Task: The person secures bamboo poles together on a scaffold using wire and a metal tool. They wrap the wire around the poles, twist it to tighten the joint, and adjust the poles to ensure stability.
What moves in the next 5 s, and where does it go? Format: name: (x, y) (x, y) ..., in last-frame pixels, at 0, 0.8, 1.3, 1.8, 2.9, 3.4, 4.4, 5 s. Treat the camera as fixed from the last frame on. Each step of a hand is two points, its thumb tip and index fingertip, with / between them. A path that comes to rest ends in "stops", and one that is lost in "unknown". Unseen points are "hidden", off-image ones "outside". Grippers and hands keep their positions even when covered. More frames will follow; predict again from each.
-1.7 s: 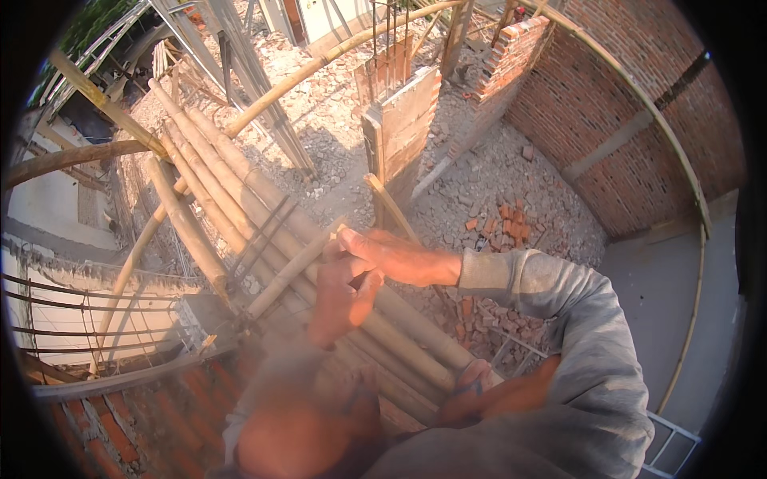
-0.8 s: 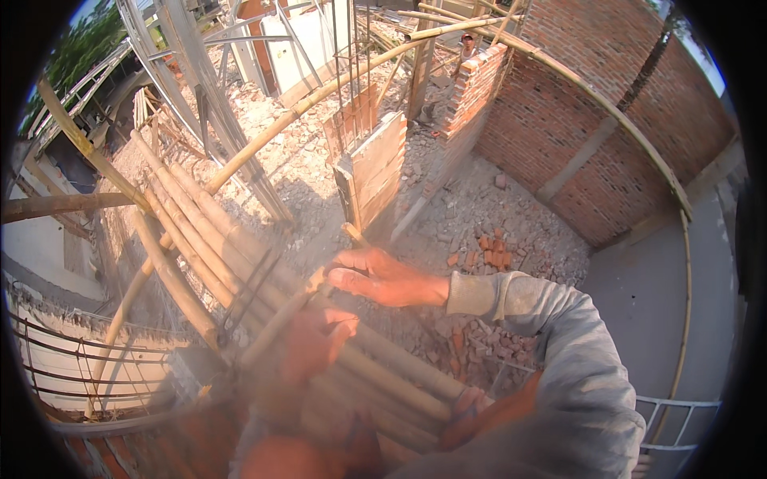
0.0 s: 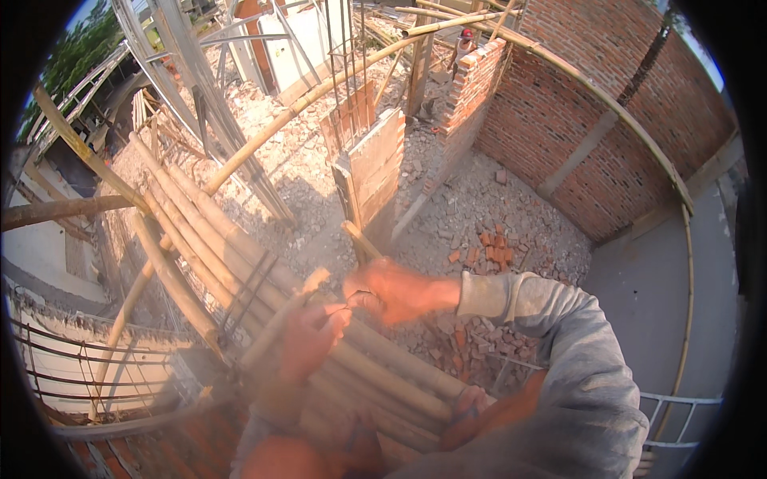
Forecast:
thin tie wire: (357, 296) (344, 310) (345, 317) (347, 309) hidden hidden (306, 268) (334, 295)
left hand: (343, 318)/(347, 313) (334, 326)/(338, 326) (331, 324)/(336, 320) (331, 322)/(332, 315) (296, 303)/(294, 297) (343, 309)/(346, 293) (249, 261)/(251, 256) (299, 296)/(286, 296)
right hand: (357, 300)/(356, 299) (348, 303)/(352, 298) (351, 314)/(363, 320) (349, 306)/(356, 309) (354, 330)/(336, 345) (354, 180)/(341, 136) (362, 292)/(361, 304) (380, 303)/(388, 298)

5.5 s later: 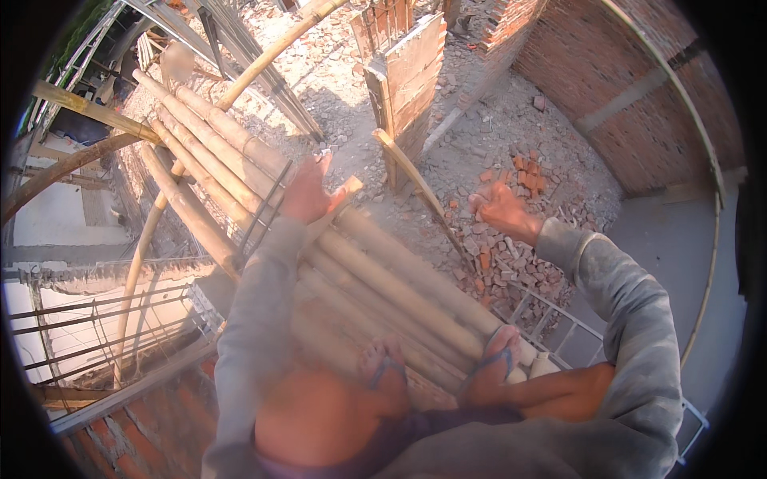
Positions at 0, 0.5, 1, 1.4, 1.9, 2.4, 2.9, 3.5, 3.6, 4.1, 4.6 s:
left hand: (340, 186)/(328, 153) (346, 214)/(334, 188) (344, 212)/(337, 188) (299, 258)/(274, 231) (336, 333)/(295, 342) (335, 335)/(294, 342) (326, 325)/(285, 323) (364, 221)/(348, 201) (362, 220)/(351, 202) (362, 212)/(364, 184) (362, 213)/(343, 171)
right hand: (470, 199)/(477, 211) (387, 216)/(391, 218) (355, 207)/(360, 209) (361, 202)/(362, 202) (360, 190)/(356, 190) (352, 193)/(350, 195) (357, 189)/(352, 192) (371, 202)/(361, 195) (374, 203)/(364, 198) (367, 202)/(358, 195) (362, 197)/(358, 196)

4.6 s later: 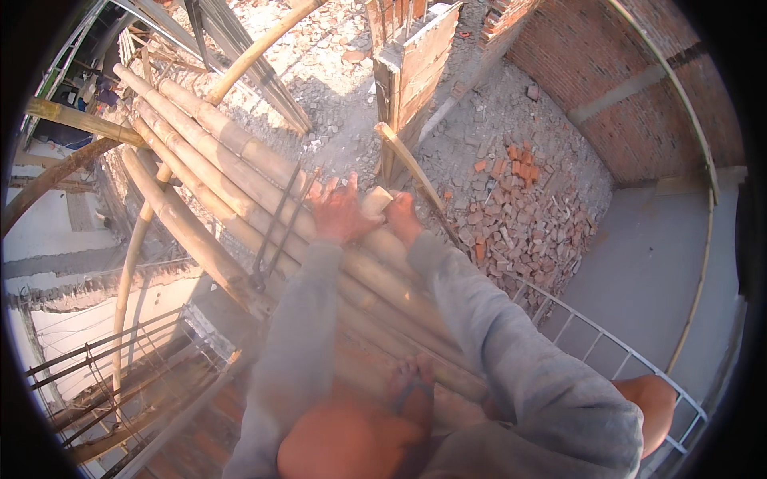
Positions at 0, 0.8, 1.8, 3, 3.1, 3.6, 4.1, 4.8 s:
left hand: (379, 221)/(356, 174) (366, 216)/(351, 194) (366, 218)/(346, 195) (363, 215)/(347, 176) (363, 209)/(351, 175) (322, 200)/(332, 162) (271, 220)/(254, 199) (320, 199)/(297, 181)
right hand: (376, 202)/(371, 200) (369, 195)/(364, 195) (364, 199)/(355, 208) (363, 195)/(358, 202) stops

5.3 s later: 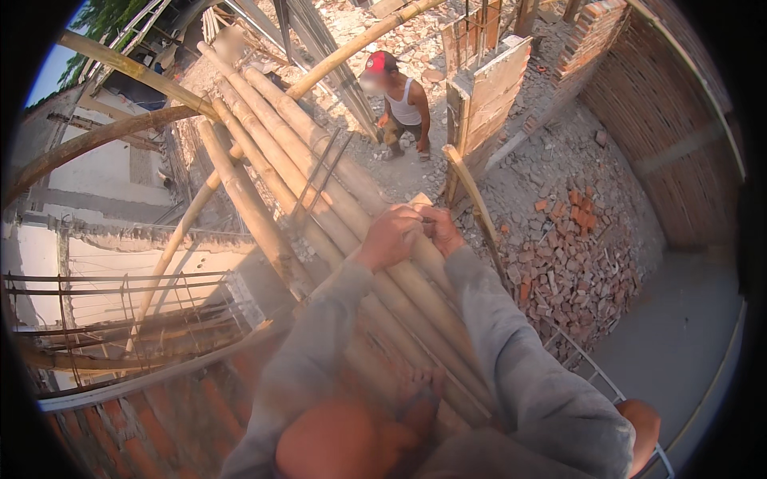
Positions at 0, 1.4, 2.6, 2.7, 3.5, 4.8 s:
left hand: (412, 227)/(417, 218) (438, 221)/(444, 206) (427, 217)/(431, 212) (428, 217)/(432, 212) (424, 217)/(431, 212) (431, 213)/(425, 208)
right hand: (419, 208)/(412, 210) (422, 215)/(423, 219) (413, 243)/(415, 244) (415, 246)/(418, 246) (392, 237)/(404, 231) (464, 255)/(469, 267)

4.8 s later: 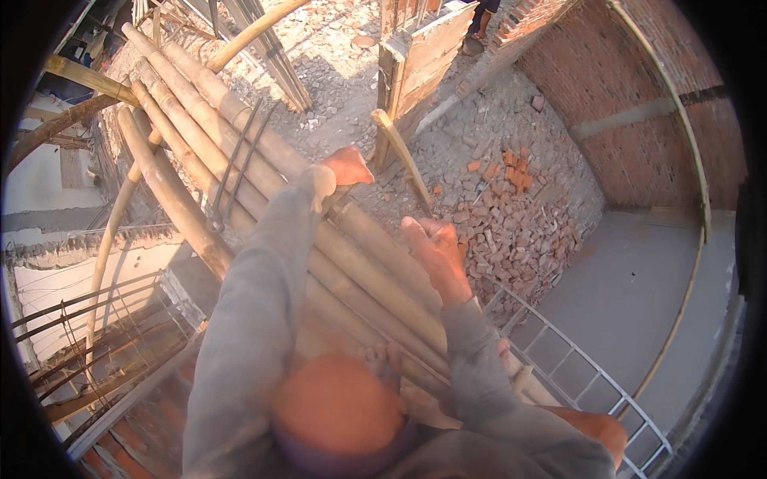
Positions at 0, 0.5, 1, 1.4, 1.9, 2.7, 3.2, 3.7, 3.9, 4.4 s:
left hand: (363, 182)/(356, 177) (368, 184)/(364, 176) (371, 180)/(375, 176) (368, 178)/(358, 172) (368, 181)/(360, 174) (362, 178)/(354, 179) (359, 184)/(359, 180) (368, 182)/(358, 175) (367, 181)/(358, 173) (377, 183)/(373, 170)
right hand: (404, 226)/(410, 238) (333, 201)/(328, 199) (414, 180)/(412, 155) (374, 202)/(364, 189) (359, 204)/(366, 193) (378, 226)/(374, 193) (354, 195)/(362, 202) (369, 209)/(371, 204) (359, 198)/(366, 202) (331, 139)/(336, 132)

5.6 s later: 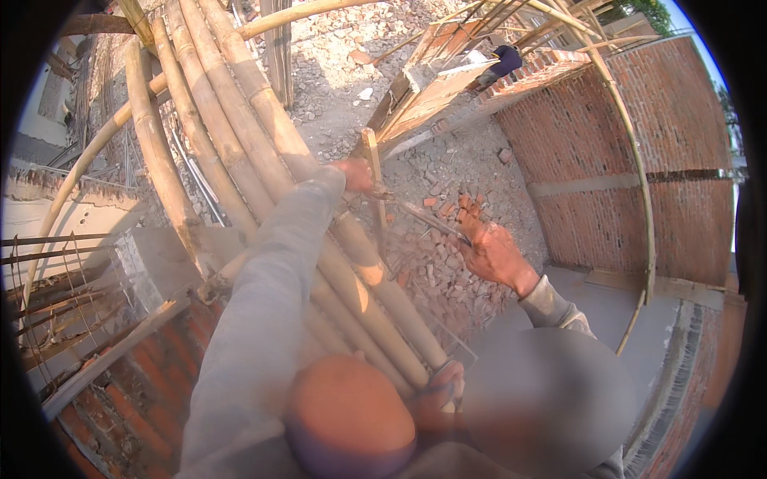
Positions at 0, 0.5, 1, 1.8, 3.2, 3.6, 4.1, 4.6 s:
long metal pincers: (431, 220) (419, 221) (403, 222) (381, 244) (410, 236) (407, 239) (409, 191) (405, 213)
right hand: (455, 239)/(446, 226) (440, 239)/(423, 202) (429, 242)/(416, 202) (389, 286)/(400, 270) (446, 265)/(447, 265) (453, 273)/(450, 251) (467, 183)/(468, 180) (467, 232)/(463, 221)

